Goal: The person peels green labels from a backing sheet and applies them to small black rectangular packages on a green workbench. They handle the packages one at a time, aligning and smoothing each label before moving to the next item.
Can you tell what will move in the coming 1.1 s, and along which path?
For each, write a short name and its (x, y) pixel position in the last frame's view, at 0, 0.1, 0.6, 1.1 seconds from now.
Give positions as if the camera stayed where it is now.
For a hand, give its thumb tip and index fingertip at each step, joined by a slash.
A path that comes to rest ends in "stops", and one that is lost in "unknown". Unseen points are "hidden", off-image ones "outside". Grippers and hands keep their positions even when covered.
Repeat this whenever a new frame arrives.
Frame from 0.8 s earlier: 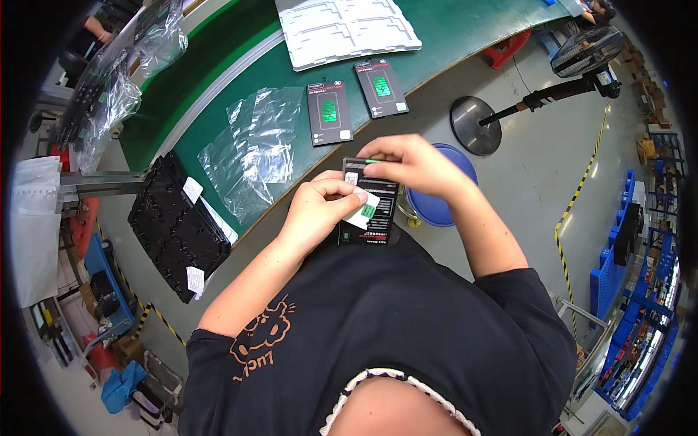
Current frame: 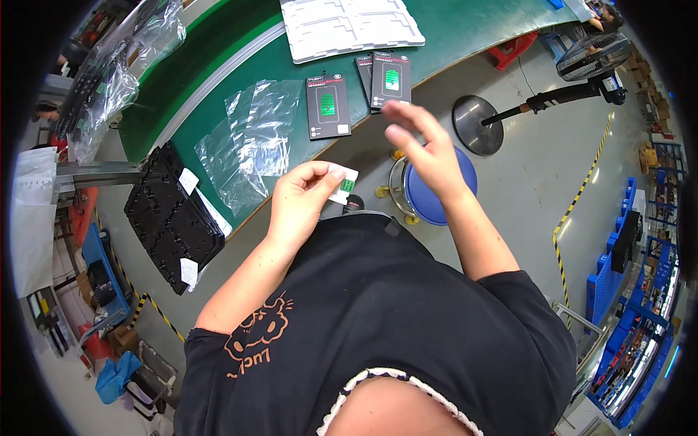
right hand: (390, 134)/(389, 105) (369, 174)/(360, 138) (363, 178)/(357, 168) (354, 179)/(352, 171)

